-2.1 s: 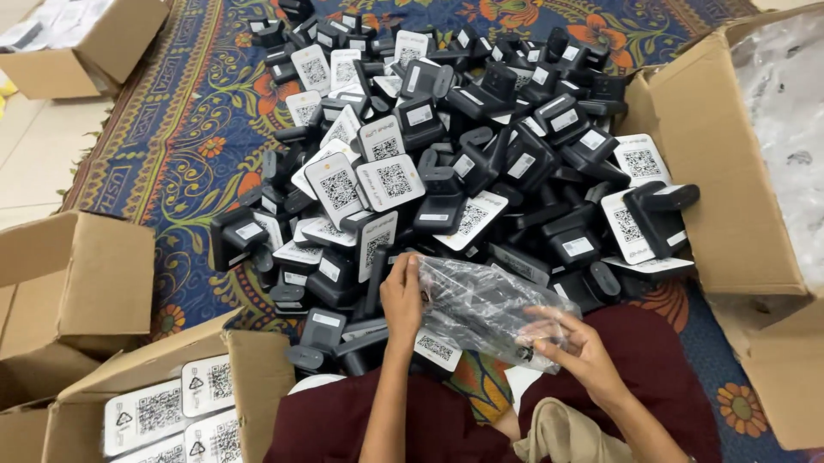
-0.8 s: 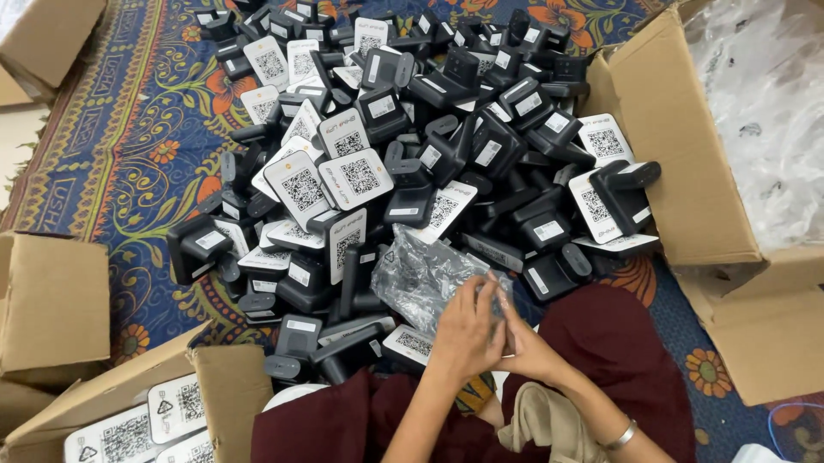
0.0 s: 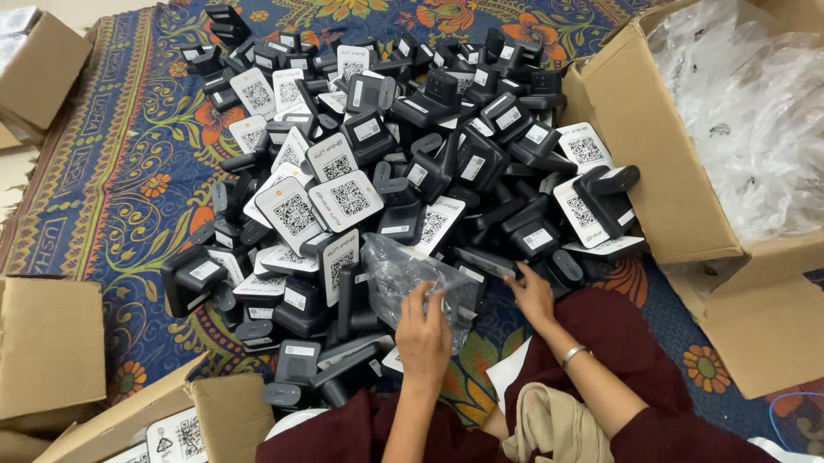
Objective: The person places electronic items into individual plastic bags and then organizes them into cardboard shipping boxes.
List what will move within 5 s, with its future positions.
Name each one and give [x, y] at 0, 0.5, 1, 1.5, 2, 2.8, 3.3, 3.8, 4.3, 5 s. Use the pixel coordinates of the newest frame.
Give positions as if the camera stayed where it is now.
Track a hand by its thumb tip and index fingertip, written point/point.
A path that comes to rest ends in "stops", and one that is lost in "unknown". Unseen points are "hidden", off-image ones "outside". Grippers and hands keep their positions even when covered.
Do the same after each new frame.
clear plastic bag: [415, 286] [418, 278] [434, 285] [417, 284] [421, 285] [465, 302] [500, 325] [479, 334] [490, 332] [496, 326]
black device with white QR code face: [485, 262] [498, 266] [567, 324] [500, 311] [494, 321] [482, 307] [487, 327] [472, 347] [482, 356] [490, 351]
left hand: [435, 311]/[440, 292] [440, 306]/[437, 279] [448, 312]/[456, 270] [455, 307]/[465, 269] [436, 318]/[450, 273] [524, 355]/[539, 310] [548, 378]/[570, 324] [497, 326]/[490, 290] [451, 321]/[473, 275] [443, 299]/[427, 275]
right hand: [501, 279]/[515, 261] [525, 266]/[530, 253] [577, 295]/[558, 292] [527, 315]/[509, 322] [521, 341]/[513, 323] [530, 338]/[518, 316] [527, 349]/[529, 332] [503, 336]/[522, 339] [547, 326]/[508, 320] [547, 293]/[558, 266]

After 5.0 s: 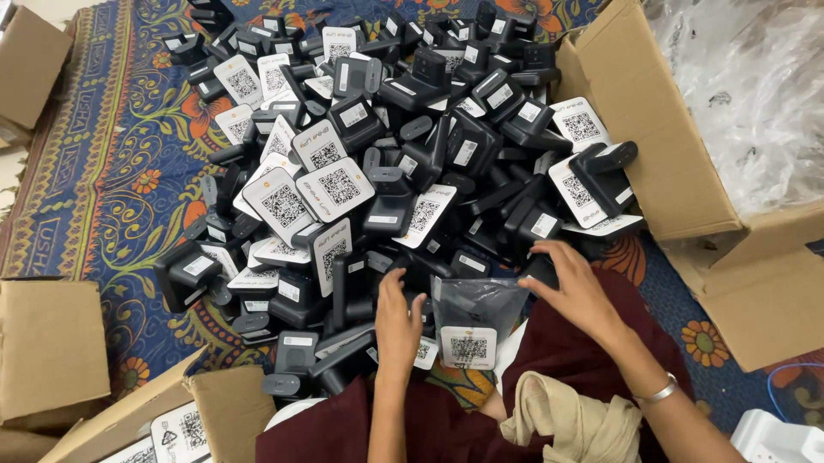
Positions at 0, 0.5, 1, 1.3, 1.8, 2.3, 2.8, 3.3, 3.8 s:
clear plastic bag: [474, 319] [464, 336] [479, 343] [467, 347] [437, 301] [223, 412] outside outside outside
black device with white QR code face: [469, 345] [464, 352] [485, 357] [467, 357] [434, 305] [202, 437] outside outside outside
left hand: [420, 294]/[402, 270] [447, 309]/[450, 300] [498, 338]/[477, 320] [487, 333]/[458, 319] [379, 294]/[404, 290] [207, 453]/[207, 421] outside outside outside
right hand: [525, 282]/[535, 254] [469, 322]/[461, 315] [474, 323]/[467, 309] [472, 309]/[468, 303] [498, 306]/[470, 297] [251, 415]/[229, 359] outside outside outside

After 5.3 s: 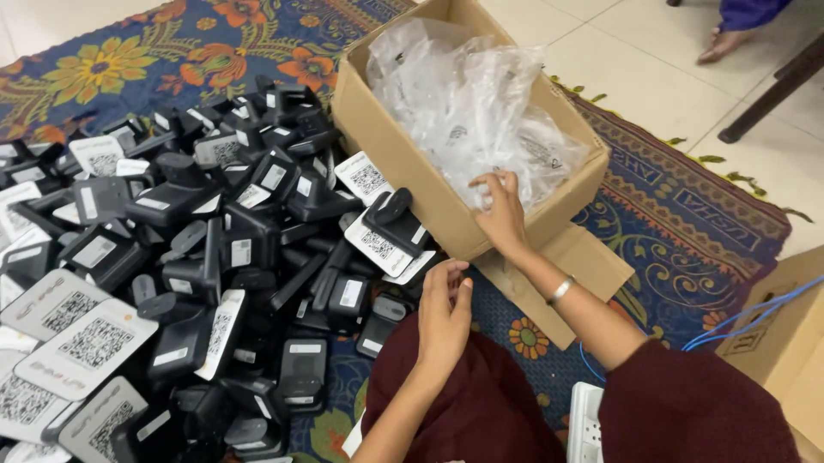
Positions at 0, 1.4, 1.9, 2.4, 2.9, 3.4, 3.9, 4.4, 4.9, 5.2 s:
clear plastic bag: [487, 188] [216, 449] outside outside outside outside outside outside outside outside
black device with white QR code face: [351, 321] [351, 321] [351, 321] [351, 321] [351, 321] [351, 321] [351, 321] [351, 321] [293, 390] [312, 426]
left hand: [468, 282]/[465, 264] outside outside outside outside outside outside outside outside outside
right hand: [479, 212]/[474, 183] [271, 456]/[278, 404] [298, 421]/[292, 455] outside outside outside/[230, 407] outside/[245, 410] [285, 399]/[283, 388] [289, 436]/[290, 395] [301, 444]/[312, 402]

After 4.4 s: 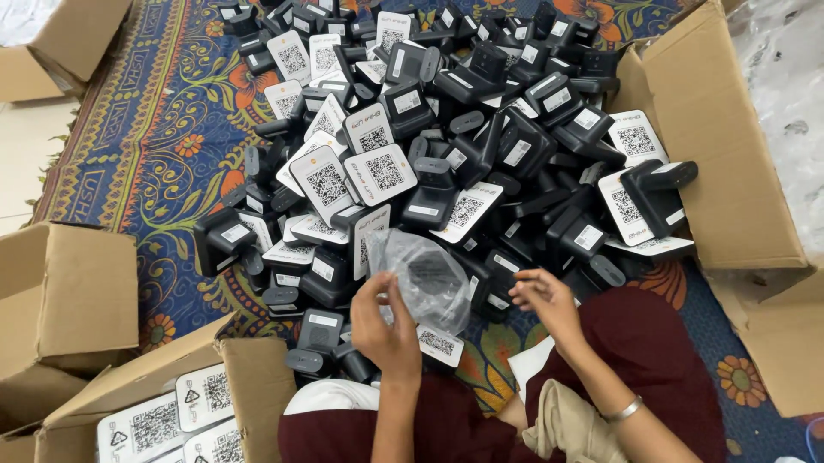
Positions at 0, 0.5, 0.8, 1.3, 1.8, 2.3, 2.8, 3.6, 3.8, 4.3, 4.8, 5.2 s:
clear plastic bag: [422, 280] [440, 276] [433, 277] [439, 275] [442, 271] [453, 276] [492, 290] [485, 291] [486, 287] [516, 290] [494, 291] [534, 302]
black device with white QR code face: [503, 270] [517, 280] [513, 317] [492, 327] [526, 310] [569, 308] [613, 367] [594, 315] [595, 316] [602, 315] [595, 322] [572, 306]
left hand: [395, 278]/[391, 273] [436, 289]/[442, 275] [446, 281]/[442, 263] [437, 294]/[448, 271] [437, 292]/[450, 274] [461, 301]/[472, 276] [492, 308]/[508, 276] [518, 325]/[541, 275] [529, 331]/[548, 275] [536, 331]/[561, 277] [555, 350]/[577, 293] [613, 376]/[638, 318]
right hand: [525, 281]/[519, 273] [500, 314]/[510, 284] [503, 326]/[515, 301] [504, 358]/[502, 303] [515, 340]/[534, 304] [562, 343]/[561, 308] [615, 313]/[593, 315] [620, 325]/[598, 317] [620, 328]/[598, 314] [621, 326]/[594, 313] [606, 332]/[585, 315] [585, 332]/[570, 321]

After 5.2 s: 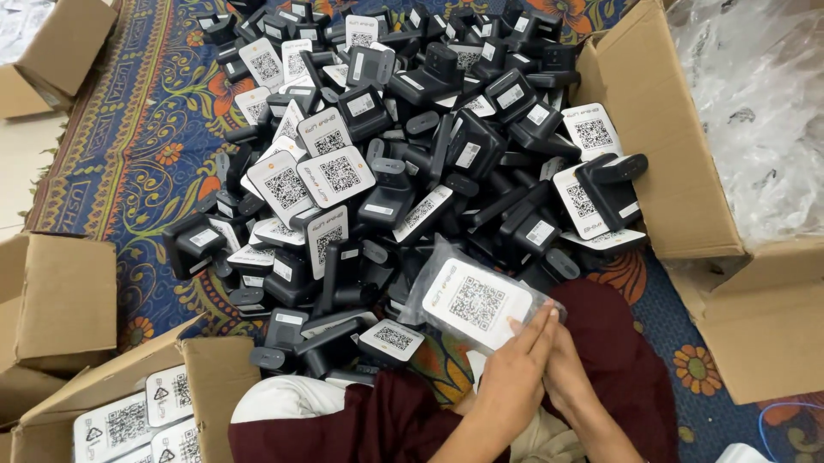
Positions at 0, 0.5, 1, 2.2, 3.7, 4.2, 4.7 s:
clear plastic bag: [470, 300] [486, 320] [460, 303] [453, 301] [468, 322] [390, 298] [133, 402]
black device with white QR code face: [478, 304] [468, 335] [464, 328] [453, 324] [466, 332] [393, 301] [138, 398]
left hand: [533, 370]/[553, 313] [518, 361]/[514, 300] [446, 319]/[452, 282] [423, 288]/[416, 277] [479, 335]/[465, 317] [356, 297]/[367, 299] [177, 442]/[176, 412]
right hand: [524, 327]/[514, 317] [481, 315]/[474, 290] [479, 288]/[464, 276] [477, 294]/[470, 281] [471, 290]/[470, 292] [472, 277]/[473, 270] [183, 421]/[176, 347]

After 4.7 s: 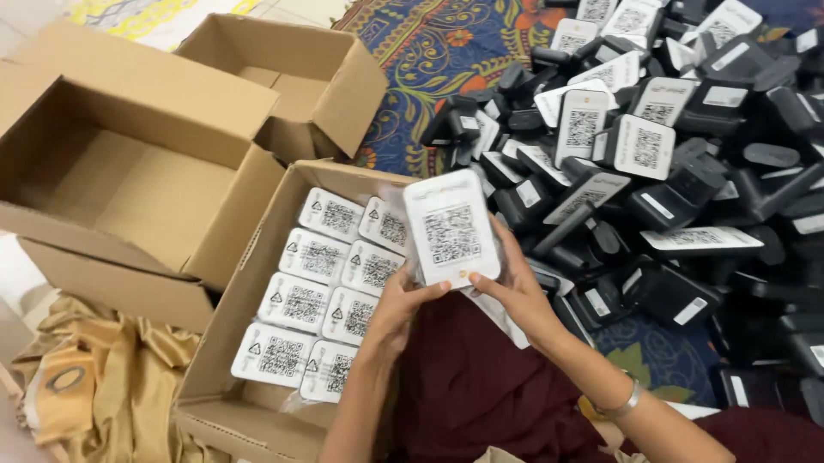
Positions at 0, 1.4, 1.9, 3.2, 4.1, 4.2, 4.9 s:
clear plastic bag: [448, 231] [312, 205] hidden hidden hidden hidden hidden
black device with white QR code face: [452, 231] [317, 206] hidden hidden hidden hidden hidden
clear plastic bag: hidden hidden hidden outside [677, 270] [670, 269] [727, 324]
left hand: [446, 284]/[443, 259] [395, 208]/[388, 210] outside outside [625, 240]/[629, 253] [613, 239]/[619, 252] [685, 279]/[661, 247]
right hand: [473, 276]/[494, 215] [418, 269]/[421, 251] outside outside [793, 400]/[758, 384] [754, 394]/[695, 375] [732, 403]/[775, 353]

